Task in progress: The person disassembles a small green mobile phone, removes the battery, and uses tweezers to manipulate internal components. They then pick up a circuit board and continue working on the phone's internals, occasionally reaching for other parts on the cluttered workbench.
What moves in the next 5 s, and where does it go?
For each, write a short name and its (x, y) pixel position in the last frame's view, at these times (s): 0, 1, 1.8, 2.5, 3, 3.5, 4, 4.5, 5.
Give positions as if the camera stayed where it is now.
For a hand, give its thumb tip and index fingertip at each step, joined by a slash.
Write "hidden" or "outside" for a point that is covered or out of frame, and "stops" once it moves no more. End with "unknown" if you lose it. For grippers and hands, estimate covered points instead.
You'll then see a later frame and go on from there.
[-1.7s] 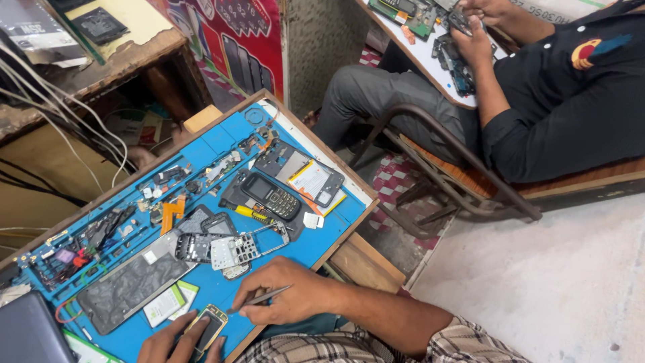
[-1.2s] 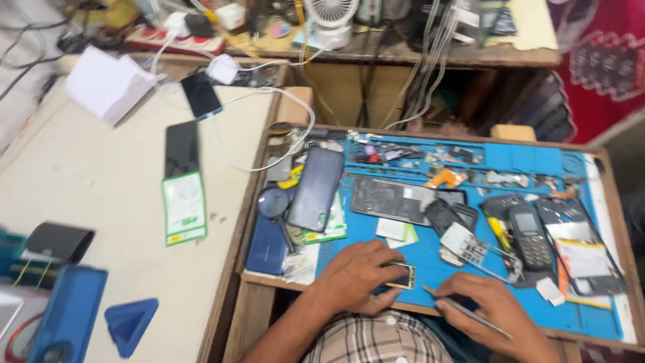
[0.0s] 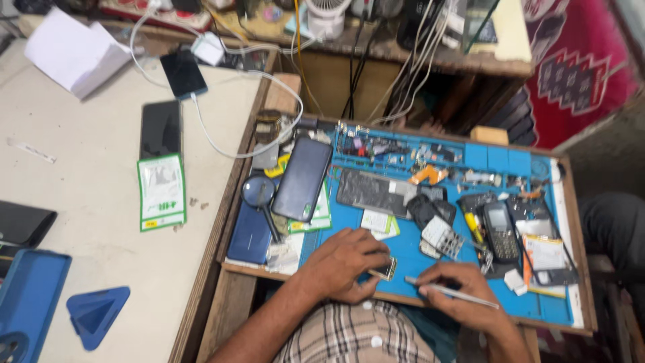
metal tweezers: (453, 293) (452, 294) (462, 301) (435, 301) (435, 300) (436, 300) (430, 294) (420, 288) (426, 287)
small green phone board with screen: (381, 267) (388, 264) (394, 276) (380, 281) (381, 280) (381, 279) (374, 275) (374, 269) (345, 272)
left hand: (372, 282)/(386, 265) (383, 280)/(393, 262) (381, 290)/(393, 269) (376, 297)/(383, 277) (375, 298)/(383, 279) (372, 295)/(382, 276) (370, 287)/(382, 269) (369, 284)/(380, 266) (341, 277)/(350, 262)
right hand: (425, 291)/(421, 284) (429, 296)/(425, 285) (432, 296)/(425, 284) (408, 293)/(408, 287) (407, 293)/(408, 287) (410, 292)/(411, 288) (407, 294)/(407, 287) (405, 288)/(402, 280) (411, 294)/(403, 281)

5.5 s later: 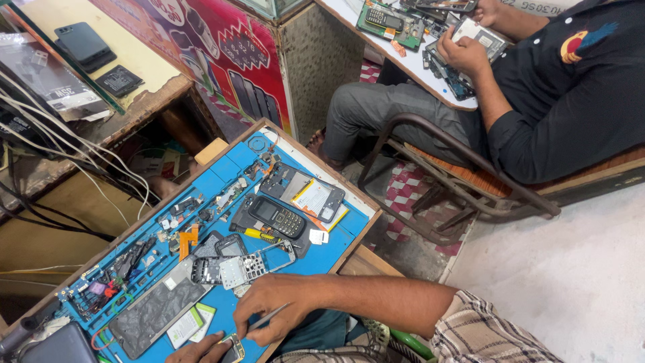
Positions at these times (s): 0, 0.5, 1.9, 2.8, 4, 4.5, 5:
metal tweezers: (268, 317) (259, 319) (274, 299) (268, 315) (260, 308) (269, 308) (261, 306)
small green phone board with screen: (231, 351) (230, 355) (229, 349) (227, 343) (226, 345) (218, 344) (228, 329)
left hand: (222, 356)/(227, 341) (223, 346)/(224, 323) outside/(205, 355) outside/(198, 359) (236, 347)/(216, 328) (224, 353)/(207, 328) outside/(196, 347)
right hand: (259, 342)/(246, 338) (253, 344)/(243, 339) (270, 317)/(248, 311) (246, 320)/(232, 316) (246, 332)/(232, 309) (249, 337)/(237, 307) (258, 333)/(233, 302)

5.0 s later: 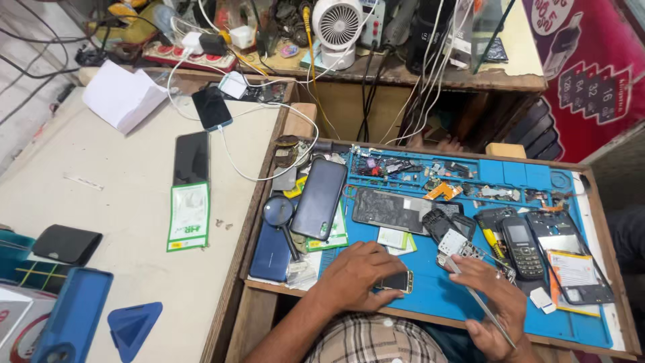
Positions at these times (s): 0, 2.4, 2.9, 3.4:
metal tweezers: (481, 302) (457, 292) (452, 297) (444, 302)
small green phone board with screen: (396, 280) hidden (373, 296) (373, 296)
right hand: (464, 317)/(455, 275) (446, 325)/(456, 326) (466, 322)/(481, 333) (461, 329)/(467, 324)

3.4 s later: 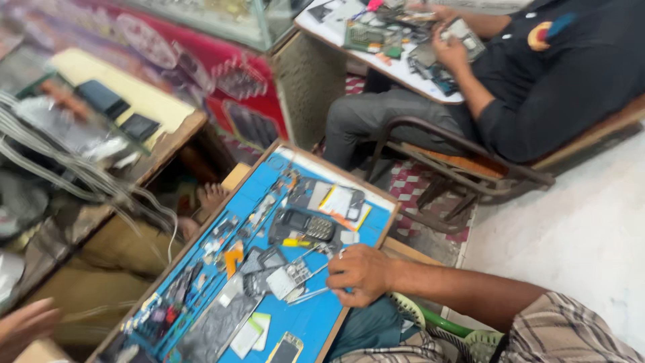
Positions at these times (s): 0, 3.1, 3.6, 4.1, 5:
left hand: (117, 350)/(97, 301) outside stops

